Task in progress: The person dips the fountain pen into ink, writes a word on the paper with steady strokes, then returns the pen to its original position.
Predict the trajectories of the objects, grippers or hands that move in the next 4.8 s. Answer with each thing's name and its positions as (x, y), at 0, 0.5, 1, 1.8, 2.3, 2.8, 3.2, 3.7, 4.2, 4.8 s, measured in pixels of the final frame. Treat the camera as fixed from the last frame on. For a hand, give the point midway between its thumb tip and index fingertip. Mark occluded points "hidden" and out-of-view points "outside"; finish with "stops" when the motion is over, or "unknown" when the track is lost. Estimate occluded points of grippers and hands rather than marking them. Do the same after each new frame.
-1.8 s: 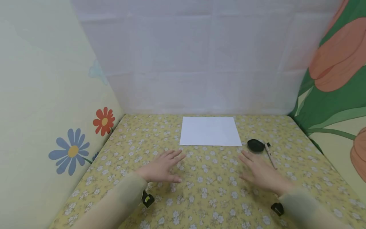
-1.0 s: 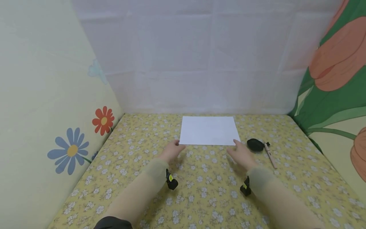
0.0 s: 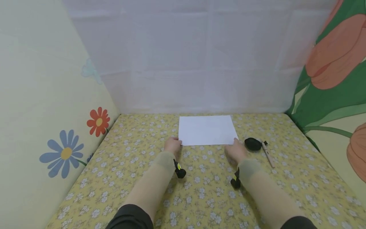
white sheet of paper: (207, 130) (207, 132) (205, 136) (204, 144) (206, 152) (207, 157) (207, 160) (206, 163) stops
left hand: (174, 140) (174, 141) (170, 145) (168, 155) (168, 162) (168, 170) (166, 173) (167, 177) (167, 179) (166, 181)
right hand: (227, 143) (226, 143) (225, 144) (227, 155) (229, 162) (231, 168) (232, 172) (233, 177) (233, 181) (233, 183)

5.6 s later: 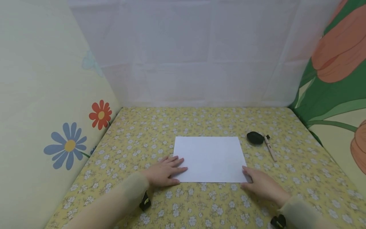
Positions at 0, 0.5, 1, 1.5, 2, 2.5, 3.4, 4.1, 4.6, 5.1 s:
right hand: (234, 176) (242, 164) (272, 144) (270, 146) (265, 149) (264, 150) (265, 149) (263, 145) (261, 143) (261, 143)

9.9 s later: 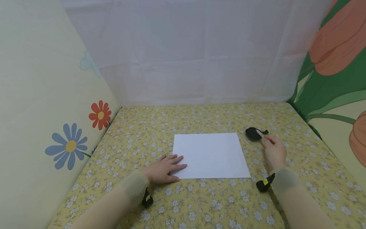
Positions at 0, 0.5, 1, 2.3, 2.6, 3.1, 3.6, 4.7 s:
pale pink fountain pen: (265, 139) (266, 137) (267, 136) (266, 135) (262, 134) (255, 136) (245, 136) (223, 142)
right hand: (259, 136) (260, 135) (262, 134) (260, 133) (257, 133) (246, 133) (236, 133) (215, 140)

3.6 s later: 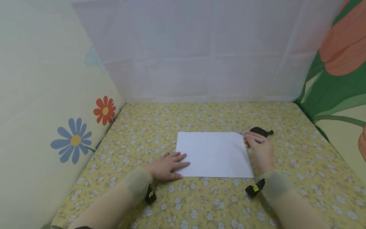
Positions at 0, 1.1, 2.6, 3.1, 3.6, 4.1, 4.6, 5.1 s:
pale pink fountain pen: (250, 136) (227, 141) (222, 143) (221, 145) (218, 147) (217, 148) (218, 149) (222, 149)
right hand: (240, 133) (219, 139) (214, 142) (213, 144) (210, 146) (209, 148) (211, 147) (215, 148)

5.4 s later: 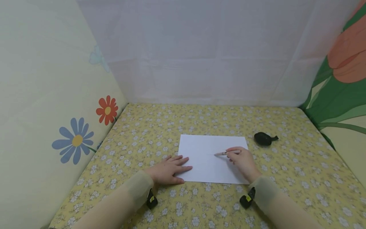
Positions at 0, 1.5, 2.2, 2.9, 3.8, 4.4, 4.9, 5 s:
pale pink fountain pen: (228, 153) (232, 152) (227, 150) (225, 149) (224, 153) (222, 157) stops
right hand: (220, 152) (225, 152) (219, 148) (216, 148) (216, 152) (214, 156) (213, 159) (213, 159)

